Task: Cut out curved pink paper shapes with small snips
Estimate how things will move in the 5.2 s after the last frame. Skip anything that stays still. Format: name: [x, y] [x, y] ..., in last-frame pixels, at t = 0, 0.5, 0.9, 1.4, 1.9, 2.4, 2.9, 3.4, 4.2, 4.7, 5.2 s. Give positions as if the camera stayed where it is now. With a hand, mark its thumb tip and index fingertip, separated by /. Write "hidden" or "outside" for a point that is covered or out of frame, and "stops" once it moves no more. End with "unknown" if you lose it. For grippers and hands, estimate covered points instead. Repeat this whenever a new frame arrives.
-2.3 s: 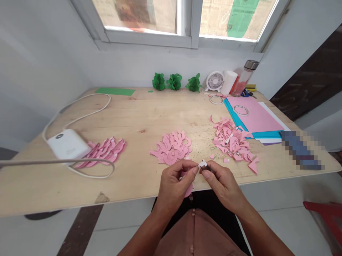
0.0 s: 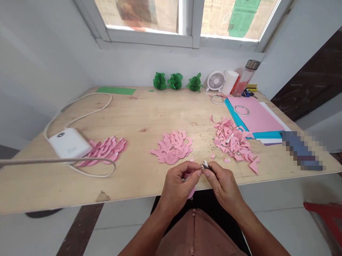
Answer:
small blue-handled snips: [210, 170] [215, 169] [213, 171] [210, 169] [210, 171] [209, 171] [212, 173] [219, 172] [238, 172] [235, 170] [218, 171]
curved pink paper cutout: [191, 191] [192, 191] [193, 188] [193, 188] [193, 189] [194, 190] [195, 190] [198, 191] hidden hidden [194, 177]
left hand: [202, 172]/[203, 173] [202, 171]/[203, 173] [201, 168]/[203, 169] [201, 170]/[204, 169] [201, 172]/[205, 171] [202, 171]/[205, 173] [203, 172]/[205, 174] [206, 171]/[208, 174] [214, 150]/[219, 150] [210, 138]/[214, 134] [195, 165]/[200, 164]
right hand: [204, 170]/[205, 178] [206, 169]/[208, 176] [204, 170]/[206, 177] [202, 172]/[205, 180] [202, 172]/[205, 180] [204, 172]/[204, 181] [204, 171]/[207, 179] [211, 170]/[212, 177] [230, 168]/[230, 175] [227, 168]/[228, 174] [209, 171]/[213, 174]

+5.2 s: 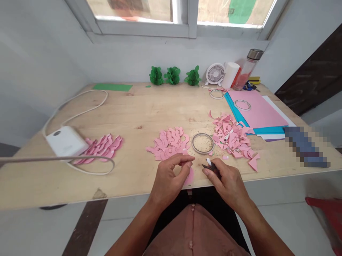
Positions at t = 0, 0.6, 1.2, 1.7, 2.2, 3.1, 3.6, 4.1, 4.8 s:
small blue-handled snips: [214, 169] [203, 168] stops
curved pink paper cutout: [189, 176] [182, 170] [184, 168] [183, 167] [181, 170] [189, 177] [191, 178] [189, 175] [186, 167]
left hand: [190, 164]/[195, 162] [192, 168]/[194, 168] [191, 166]/[194, 167] [189, 167]/[193, 167] [190, 165]/[192, 162] [188, 170]/[195, 167] [190, 168]/[196, 165] [194, 167]/[197, 164] [197, 164]/[197, 165]
right hand: [205, 169]/[210, 172] [197, 168]/[199, 165] [196, 168]/[196, 165] [195, 168]/[196, 165] [196, 168]/[197, 164] stops

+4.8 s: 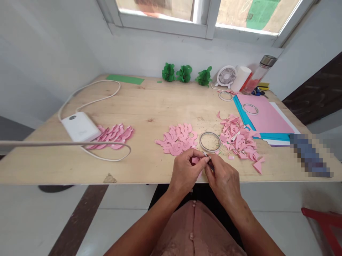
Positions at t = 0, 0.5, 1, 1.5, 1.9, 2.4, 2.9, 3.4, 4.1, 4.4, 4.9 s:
small blue-handled snips: [211, 164] [210, 165] [210, 164] [210, 164] [210, 165] [210, 166] [210, 166] [214, 161] [221, 155] [222, 156] [222, 159]
curved pink paper cutout: [196, 161] [195, 162] [195, 161] [198, 167] [198, 167] [197, 163] [193, 162] [191, 162] [191, 177] [190, 177] [194, 171]
left hand: [207, 159]/[206, 161] [204, 159]/[205, 161] [202, 160]/[203, 159] [204, 159]/[204, 161] [203, 160]/[205, 159] [202, 160]/[204, 161] [202, 158]/[204, 162] [200, 159]/[201, 164] [202, 159]/[197, 165] [201, 160]/[196, 165] [203, 159]/[200, 162]
right hand: [206, 162]/[206, 160] [206, 163]/[206, 160] [206, 163]/[205, 160] [206, 163]/[205, 159] [207, 163]/[205, 160] [206, 164]/[204, 160] [204, 165]/[203, 160] [209, 161]/[208, 157] [218, 156]/[220, 147] [221, 155]/[223, 149] [198, 173]/[197, 181]

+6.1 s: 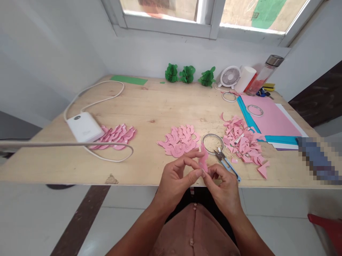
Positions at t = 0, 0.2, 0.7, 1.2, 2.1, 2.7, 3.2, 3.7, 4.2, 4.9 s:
curved pink paper cutout: [203, 160] [203, 161] [203, 162] [204, 164] [204, 164] [200, 165] [201, 166] [202, 175] [199, 162] [203, 165]
left hand: [203, 170]/[199, 175] [209, 177]/[208, 180] [204, 174]/[203, 177] [198, 174]/[196, 179] [195, 169]/[193, 172] [194, 167]/[191, 169] [193, 166]/[191, 169] [197, 176]/[196, 180] [203, 179]/[201, 184] [201, 172]/[200, 178]
right hand: [203, 172]/[207, 181] [204, 174]/[206, 181] [203, 172]/[206, 183] [203, 172]/[205, 180] [203, 173]/[201, 177] [205, 172]/[203, 181] [207, 171]/[204, 178] [206, 173]/[204, 179] [206, 173]/[204, 179] [209, 170]/[206, 177]

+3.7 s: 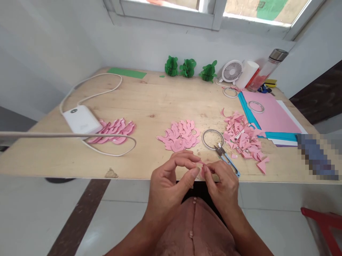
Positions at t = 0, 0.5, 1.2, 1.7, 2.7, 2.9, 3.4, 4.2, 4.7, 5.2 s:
curved pink paper cutout: [203, 170] [200, 157] [204, 160] [201, 155] [196, 153] [197, 153] [199, 153] [201, 156] [200, 154] [203, 158]
left hand: [198, 170]/[198, 174] [205, 173]/[202, 178] [202, 167]/[201, 173] [201, 165]/[199, 168] [202, 159]/[199, 161] [203, 159]/[200, 162] [205, 160]/[202, 163] [206, 161]/[204, 166] [204, 163]/[205, 162] [207, 170]/[208, 169]
right hand: [207, 168]/[204, 173] [207, 167]/[205, 174] [210, 165]/[207, 172] [208, 163]/[205, 169] [207, 162]/[204, 161] [206, 161]/[204, 162] [207, 161]/[203, 159] [208, 161]/[206, 164] [209, 160]/[206, 161] [209, 158]/[206, 160]

